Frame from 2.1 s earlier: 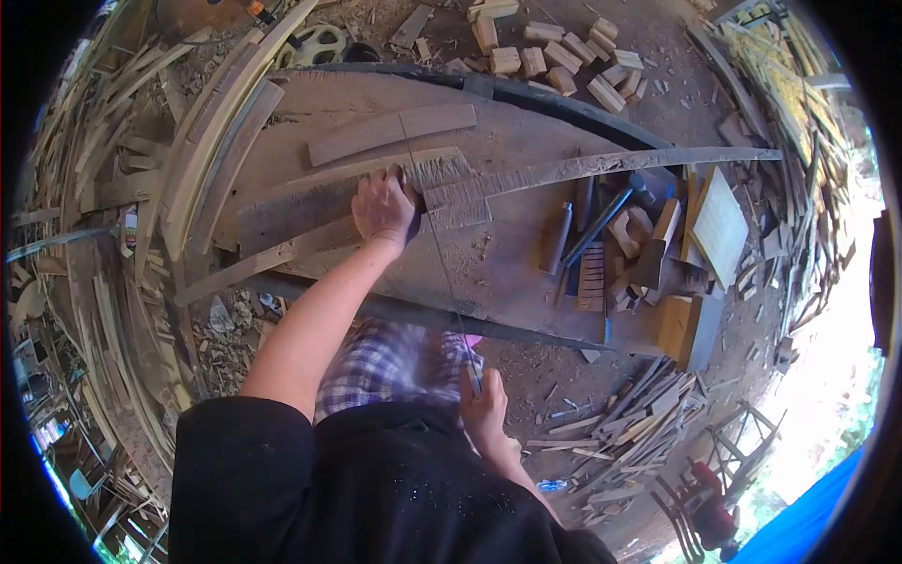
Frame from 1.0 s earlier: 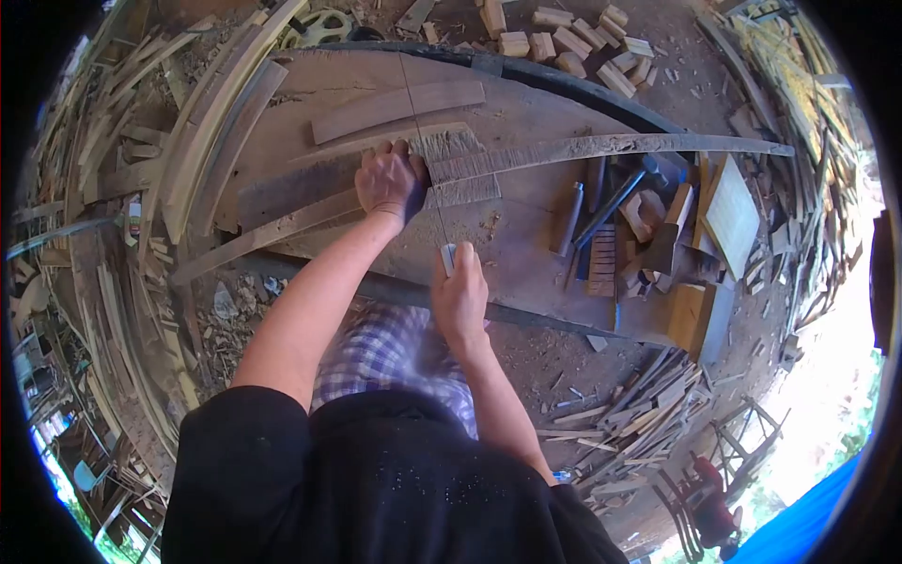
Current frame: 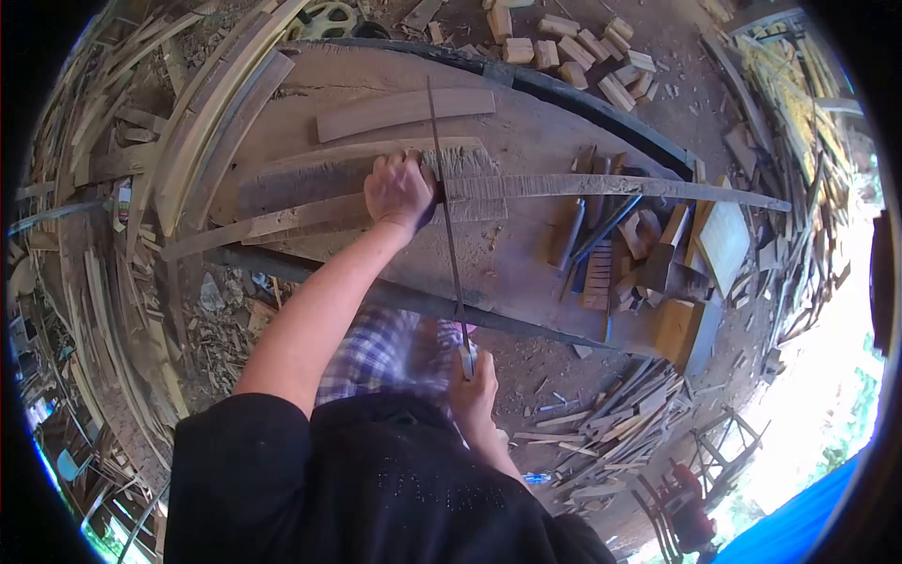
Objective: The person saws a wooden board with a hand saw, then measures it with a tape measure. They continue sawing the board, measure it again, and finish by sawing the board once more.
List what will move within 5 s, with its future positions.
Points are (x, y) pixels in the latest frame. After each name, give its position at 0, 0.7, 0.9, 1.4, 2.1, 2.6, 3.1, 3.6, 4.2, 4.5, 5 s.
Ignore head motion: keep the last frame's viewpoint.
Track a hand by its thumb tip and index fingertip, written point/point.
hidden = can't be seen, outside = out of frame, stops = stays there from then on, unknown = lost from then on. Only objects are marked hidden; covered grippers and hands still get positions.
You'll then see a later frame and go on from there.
hand saw: (450, 228) (443, 191) (443, 200) (440, 181) (443, 162) (436, 147) (438, 166) (434, 150) (417, 110) (395, 104) (400, 128)
long narrow wooden board: (476, 188) (480, 182) (481, 184) (483, 180) (451, 189) (456, 188) (445, 195) (436, 190) (380, 194) (367, 188) (378, 182)
left hand: (423, 168)/(413, 158) (421, 163)/(414, 153) (422, 165)/(416, 157) (421, 164)/(414, 156) (415, 163)/(409, 167) (430, 171)/(418, 162) (408, 205)/(394, 177) (395, 211)/(398, 178) (375, 194)/(389, 175) (351, 195)/(367, 173) (357, 154)/(350, 153)
right hand: (453, 344)/(465, 345) (447, 311)/(458, 313) (445, 320)/(457, 320) (443, 280)/(454, 278) (444, 304)/(456, 296) (438, 265)/(455, 258) (437, 266)/(463, 259) (439, 268)/(472, 247) (415, 261)/(452, 243) (389, 262)/(421, 244) (388, 259)/(412, 247)

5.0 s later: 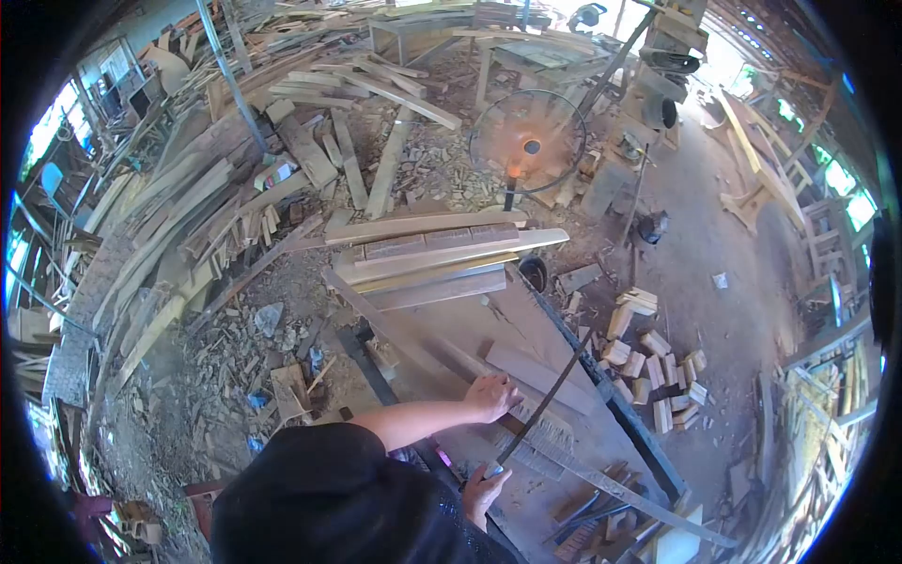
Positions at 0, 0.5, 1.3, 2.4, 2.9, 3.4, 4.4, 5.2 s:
hand saw: (544, 402) (544, 403) (546, 404) (531, 419) (537, 414) (536, 418) (496, 457) (516, 445)
long narrow wooden board: (514, 424) (522, 429) (522, 430) (531, 438) (528, 435) (526, 435) (532, 447) (541, 449)
left hand: (518, 402)/(511, 395) (524, 405)/(515, 394) (525, 406)/(523, 398) (520, 405)/(522, 397) (521, 406)/(525, 398) stops
right hand: (483, 465)/(498, 467) (483, 464)/(496, 466) (496, 454)/(496, 467) (481, 477)/(482, 485) (488, 466)/(488, 474) (488, 471)/(488, 478) (426, 524)/(433, 527) (480, 477)/(488, 484)

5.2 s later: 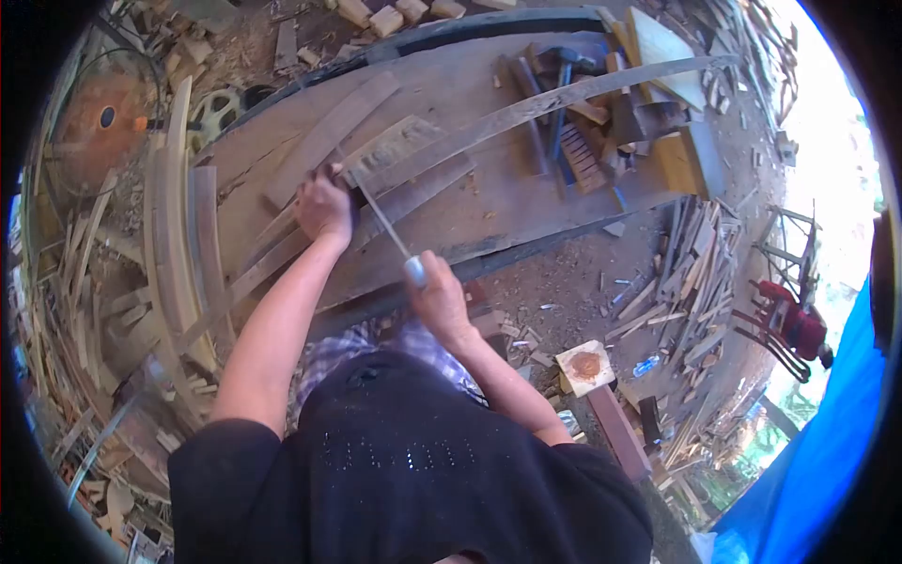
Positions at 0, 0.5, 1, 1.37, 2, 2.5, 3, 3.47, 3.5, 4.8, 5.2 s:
hand saw: (376, 211) (357, 180) (358, 173) (353, 178) (338, 205) (333, 199) (336, 204) (337, 206) (336, 204) (345, 188) (357, 191)
long narrow wooden board: (411, 166) (414, 166) (394, 177) (381, 188) (384, 200) (380, 207) (377, 208) (380, 200) stops
left hand: (338, 176)/(335, 172) (336, 179)/(330, 173) (340, 183)/(333, 180) (342, 196)/(343, 193) (338, 207)/(332, 214) (339, 208)/(333, 212) stops
right hand: (408, 274)/(422, 266) (408, 274)/(423, 265) (412, 275)/(426, 266) (420, 282)/(436, 256) (440, 279)/(454, 267) (438, 283)/(448, 271) (439, 284)/(448, 270) (438, 279)/(450, 267) (438, 278)/(450, 267) (439, 269)/(447, 257) (438, 265)/(447, 252)

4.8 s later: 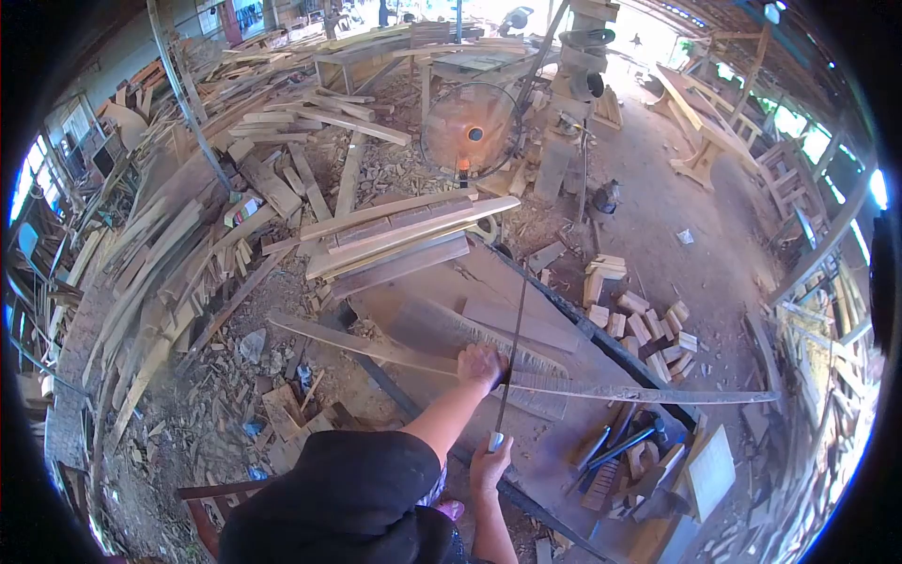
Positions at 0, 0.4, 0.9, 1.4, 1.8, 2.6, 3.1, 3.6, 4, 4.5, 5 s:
hand saw: (513, 352) (512, 361) (513, 361) (513, 360) (513, 359) (514, 359) (513, 359) (512, 361) (512, 359) (508, 397) (507, 406)
long narrow wooden board: (510, 379) (514, 378) (515, 377) (514, 378) (516, 378) (517, 379) (516, 379) (516, 378) (517, 378) (529, 379) (527, 378)
right hand: (487, 437)/(497, 438) (487, 436)/(497, 438) (488, 435)/(495, 441) (487, 435)/(496, 440) (487, 436)/(495, 440) (486, 437)/(495, 440) (487, 437)/(496, 439) (488, 436)/(495, 442) (489, 435)/(495, 441) (485, 478)/(497, 479) (488, 490)/(496, 492)

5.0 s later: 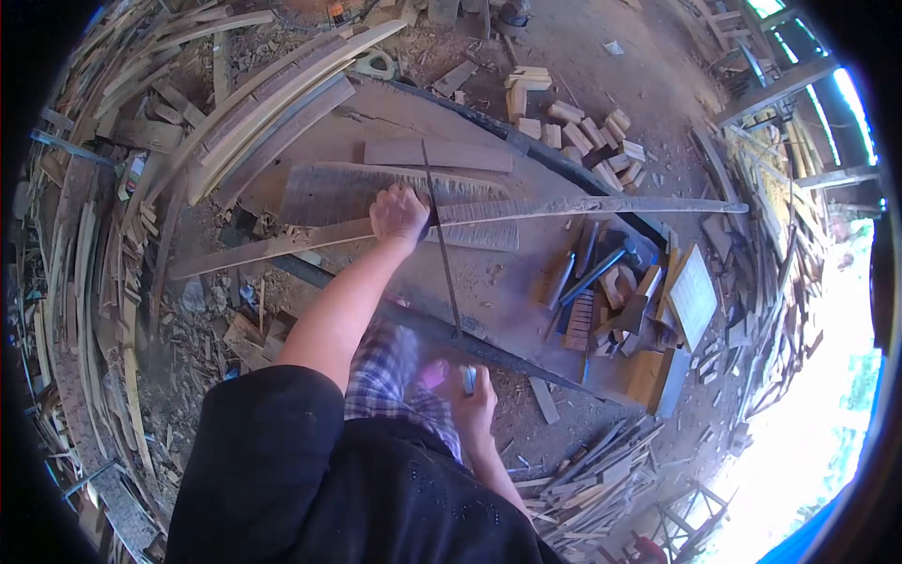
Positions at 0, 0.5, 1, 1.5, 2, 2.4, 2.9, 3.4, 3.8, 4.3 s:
hand saw: (444, 257) (438, 220) (438, 201) (450, 199) (599, 319) (622, 351) (556, 293) (495, 267) (488, 275) (483, 282)
long narrow wooden board: (459, 214) (456, 215) (454, 220) (477, 220) (497, 223) (513, 225) (481, 212) (451, 218) (440, 231) (450, 236)
left hand: (419, 195)/(407, 200) (420, 195)/(407, 201) (422, 196)/(411, 199) (427, 193)/(416, 198) (446, 235)/(434, 209) (413, 234)/(403, 214) (386, 221)/(392, 201) (368, 220)/(377, 203) (357, 226)/(367, 212) (335, 241)/(324, 205)
right hand: (454, 366)/(464, 365) (445, 331)/(454, 330) (430, 294)/(444, 295) (437, 297)/(459, 281) (542, 412)/(560, 408) (554, 441)/(573, 438) (512, 412)/(532, 403) (484, 387)/(502, 374) (480, 394)/(496, 380) (476, 401)/(493, 388)

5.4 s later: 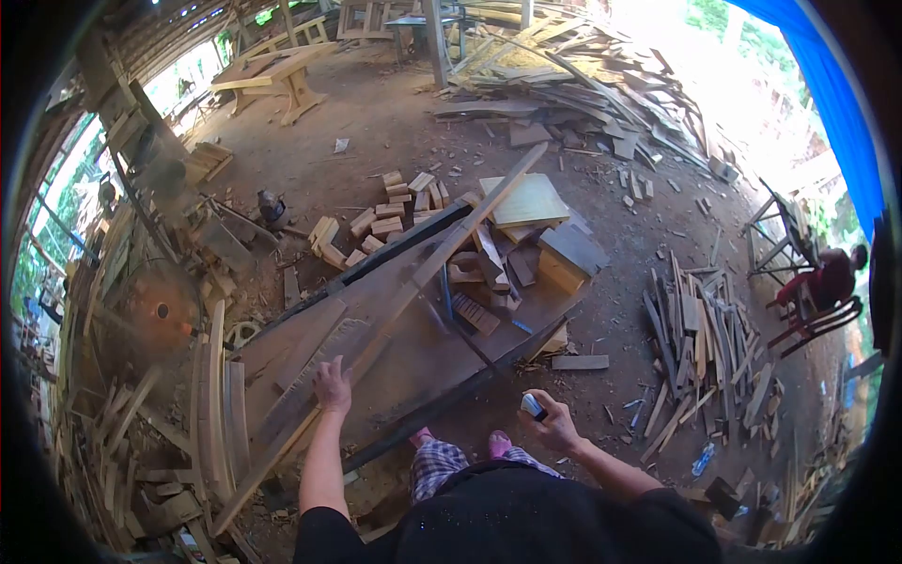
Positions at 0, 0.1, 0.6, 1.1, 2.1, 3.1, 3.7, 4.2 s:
hand saw: (472, 345) (475, 342) (422, 320) (383, 346) (513, 372) (498, 379) (495, 393) (506, 389)
long narrow wooden board: (385, 324) (372, 333) (309, 392) (302, 390) (350, 342) stops
left hand: (349, 371)/(338, 357) (343, 373)/(332, 360) (285, 420)/(275, 408) (273, 421)/(260, 410) (422, 415)/(420, 414) (464, 385)/(448, 364) (417, 395)/(413, 396) (374, 415)/(374, 411)
right hand: (521, 415)/(525, 398) (524, 410)/(527, 392) (487, 391)/(490, 379) (459, 397)/(459, 383) (567, 421)/(568, 404) (565, 448)/(569, 431) (541, 436)/(542, 418) (543, 427)/(544, 411)

